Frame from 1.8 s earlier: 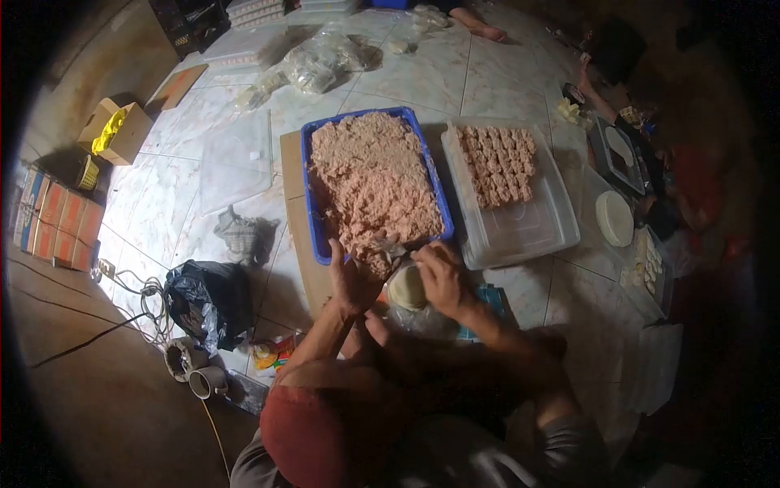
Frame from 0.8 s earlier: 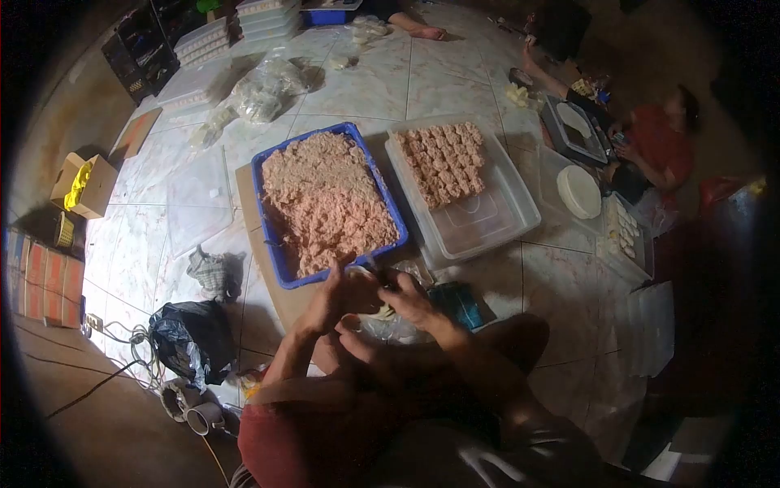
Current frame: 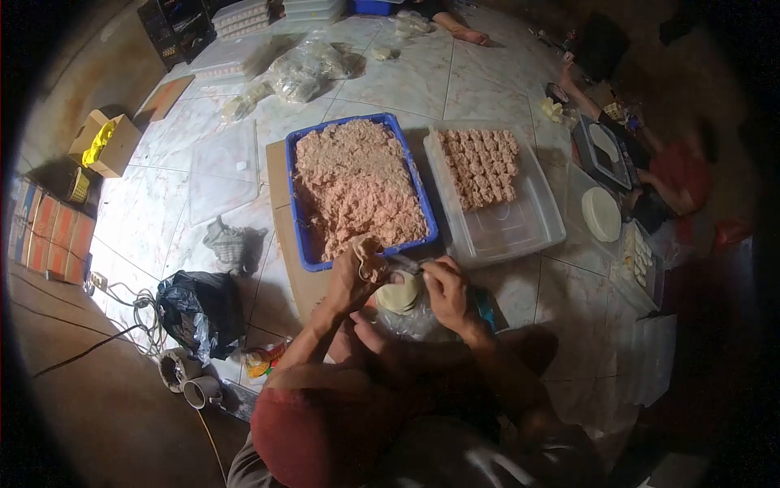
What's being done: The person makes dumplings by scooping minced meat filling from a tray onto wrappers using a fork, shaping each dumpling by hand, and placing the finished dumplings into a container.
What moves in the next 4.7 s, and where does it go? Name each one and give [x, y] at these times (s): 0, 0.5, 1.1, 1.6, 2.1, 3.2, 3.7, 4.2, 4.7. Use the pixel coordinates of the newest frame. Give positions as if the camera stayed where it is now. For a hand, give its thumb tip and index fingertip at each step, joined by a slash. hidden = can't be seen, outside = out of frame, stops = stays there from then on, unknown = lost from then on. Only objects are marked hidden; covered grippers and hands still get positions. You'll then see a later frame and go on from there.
metal fork: [408, 264] [407, 265] [402, 276] [398, 294] [408, 280] [418, 228] [406, 271] [399, 277] [401, 279]
meat dumpling in wrapper: [368, 255] [359, 252] [358, 257] [355, 267] [365, 264] [360, 267] [369, 263] stops
left hand: [393, 272]/[383, 260] [386, 261]/[367, 239] [384, 276]/[366, 251] [381, 284]/[366, 257] [390, 284]/[374, 255] [388, 283]/[370, 268] [386, 279]/[377, 257] [391, 278]/[383, 258] [385, 278]/[373, 260]
right hand: [424, 275]/[423, 267] [416, 282]/[415, 275] [408, 289]/[403, 289] [402, 303]/[399, 296] [423, 285]/[423, 274] [428, 230]/[426, 228] [413, 280]/[416, 277] [408, 285]/[410, 283] [407, 279]/[408, 277]

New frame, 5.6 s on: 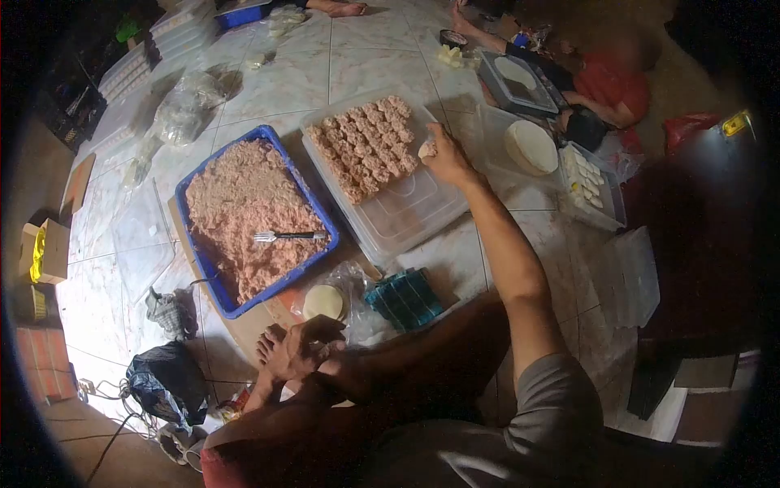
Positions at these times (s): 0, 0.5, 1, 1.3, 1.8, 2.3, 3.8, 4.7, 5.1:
metal fork: [288, 235] [288, 235] [281, 236] [267, 236] hidden hidden [289, 303] [294, 308] [285, 293]
meat dumpling in wrapper: [428, 150] [416, 146] [410, 148] stops
meat dumpling in wrapper: hidden hidden hidden hidden [311, 320] [295, 322] [259, 301] [261, 311] [270, 329]
left hand: [341, 347]/[340, 332] [329, 327]/[323, 306] [316, 320]/[318, 303] [309, 317]/[305, 303] [303, 314]/[299, 306] [302, 327]/[301, 316] [211, 290]/[258, 268] [221, 290]/[273, 282] [247, 306]/[273, 284]
right hand: [425, 154]/[428, 122] [415, 147]/[419, 130] [321, 231]/[309, 219] [287, 236]/[270, 220] [285, 198]/[288, 195] [291, 204]/[292, 206] [304, 307]/[302, 304] [316, 296]/[309, 292] [275, 324]/[279, 317]

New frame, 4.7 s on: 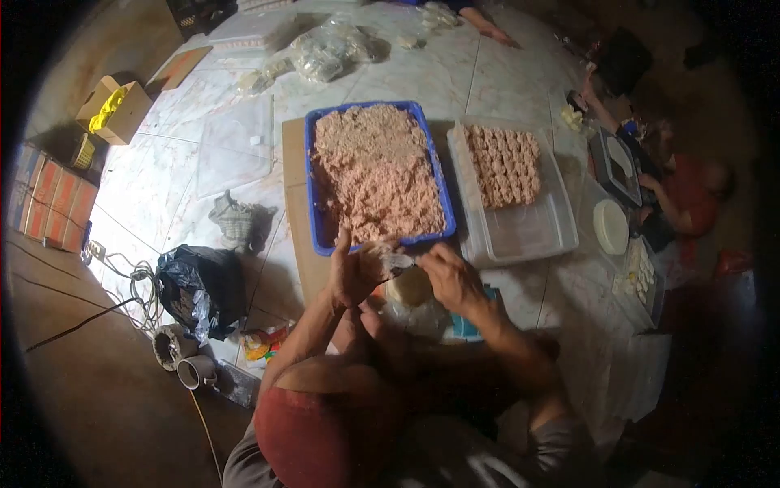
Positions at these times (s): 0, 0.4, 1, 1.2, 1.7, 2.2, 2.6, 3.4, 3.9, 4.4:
metal fork: [400, 271] [416, 253] [419, 265] [420, 277] [420, 285] [417, 287] [410, 270] [416, 261] [429, 276] [422, 269]
meat dumpling in wrapper: [373, 260] [387, 278] [384, 251] [376, 252] [373, 256] [378, 252] [389, 253] [388, 255] [381, 254] [389, 252]
left hand: [343, 222]/[396, 239] [386, 247]/[401, 241] [411, 267]/[396, 246] [410, 262]/[397, 251] [402, 270]/[388, 234] [407, 270]/[388, 232] [411, 266]/[391, 237] [399, 270]/[394, 256] [400, 275]/[393, 255] [410, 270]/[399, 253]
right hand: [430, 268]/[425, 262] [404, 275]/[401, 271] [436, 273]/[437, 261] [428, 289]/[422, 287] [424, 298]/[415, 297] [424, 301]/[412, 300] [419, 291]/[414, 288] [433, 284]/[432, 279] [442, 289]/[444, 283] [437, 281]/[440, 278]

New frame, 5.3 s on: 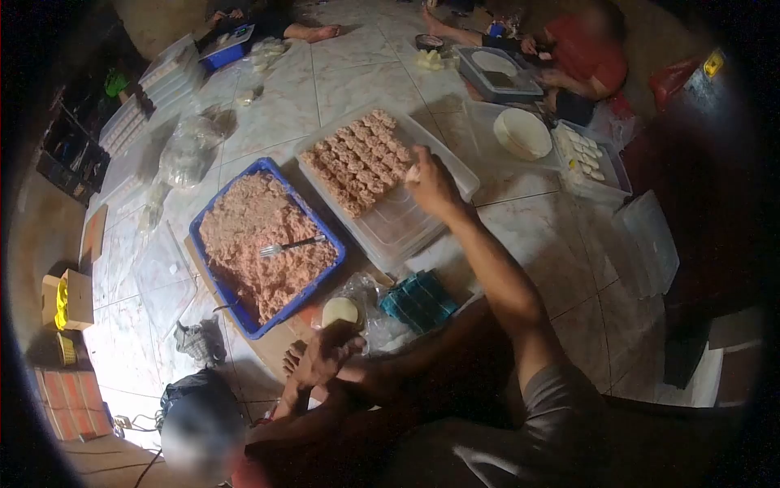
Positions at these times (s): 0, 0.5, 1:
metal fork: [292, 245] [292, 245] [277, 251]
left hand: [361, 342]/[358, 334] [358, 350]/[356, 340] [345, 331]/[345, 315]
right hand: [410, 181]/[418, 148] [424, 169]/[425, 136] [296, 239]/[298, 236]

